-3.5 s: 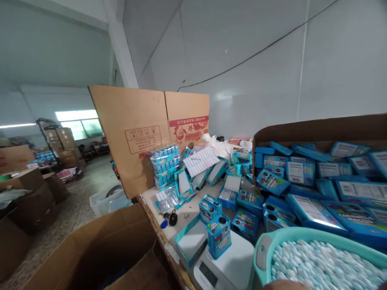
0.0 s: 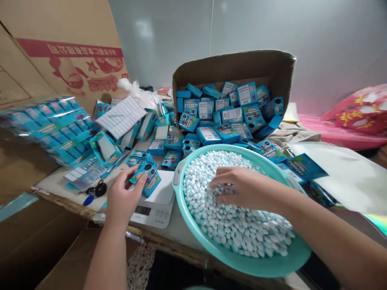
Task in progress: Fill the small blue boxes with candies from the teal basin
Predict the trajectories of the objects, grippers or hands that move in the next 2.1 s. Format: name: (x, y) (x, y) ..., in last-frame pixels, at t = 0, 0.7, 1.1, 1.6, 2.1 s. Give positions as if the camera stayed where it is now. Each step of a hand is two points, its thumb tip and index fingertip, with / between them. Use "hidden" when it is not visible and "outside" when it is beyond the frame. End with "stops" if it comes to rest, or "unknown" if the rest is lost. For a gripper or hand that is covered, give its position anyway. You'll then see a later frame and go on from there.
left hand: (144, 174)/(135, 166) (89, 192)/(88, 189) (95, 194)/(75, 195) (88, 196)/(88, 191) (88, 197)/(93, 192)
right hand: (217, 200)/(208, 191) (208, 174)/(204, 179) unknown

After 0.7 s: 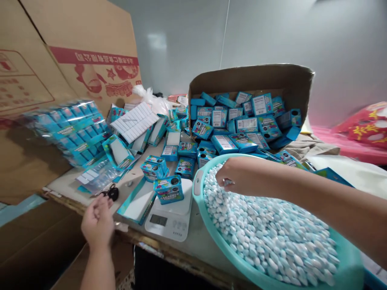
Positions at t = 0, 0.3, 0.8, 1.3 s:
left hand: (105, 197)/(103, 193) (110, 200)/(89, 199) (103, 201)/(102, 195) (103, 202)/(107, 197)

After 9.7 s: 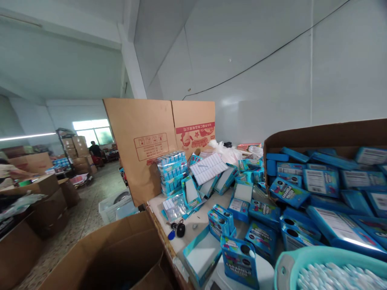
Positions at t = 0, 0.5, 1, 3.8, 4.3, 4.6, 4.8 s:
single white candy: hidden (241, 232) (229, 210) hidden hidden hidden (297, 273)

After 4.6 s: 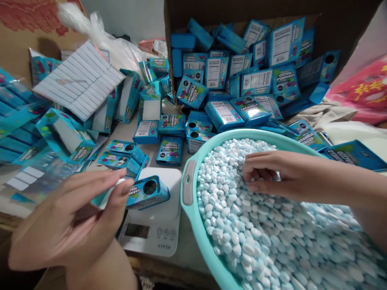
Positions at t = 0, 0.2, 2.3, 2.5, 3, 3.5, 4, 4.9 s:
small blue candy box: (146, 193) (146, 193) (119, 175) (118, 176) (117, 171) stops
small blue candy box: hidden hidden hidden hidden hidden (269, 151) (236, 149) (254, 155)

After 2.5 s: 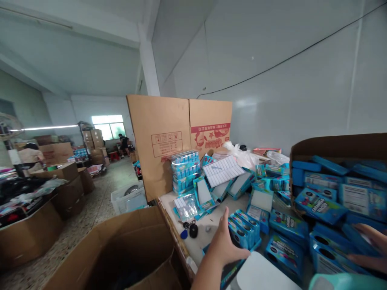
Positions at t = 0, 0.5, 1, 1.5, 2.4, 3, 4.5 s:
left hand: (252, 261)/(226, 209) (259, 239)/(238, 209) outside outside outside outside outside

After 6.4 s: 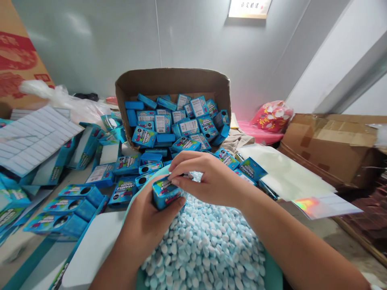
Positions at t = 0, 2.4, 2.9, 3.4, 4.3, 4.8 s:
small blue candy box: (169, 191) (164, 183) (179, 191) (179, 191) (180, 191) (166, 188)
handful of blue and white candies: hidden hidden (194, 162) (188, 169) (186, 179) hidden
left hand: (183, 192)/(175, 181) (176, 193)/(168, 177) (185, 197)/(180, 179) (184, 199)/(180, 178) (185, 199)/(180, 181) (178, 190)/(172, 176)
right hand: (174, 179)/(170, 187) (183, 194)/(194, 199) (188, 141)/(189, 154) (184, 150)/(184, 160) (190, 153)/(176, 176) (173, 174)/(164, 158)

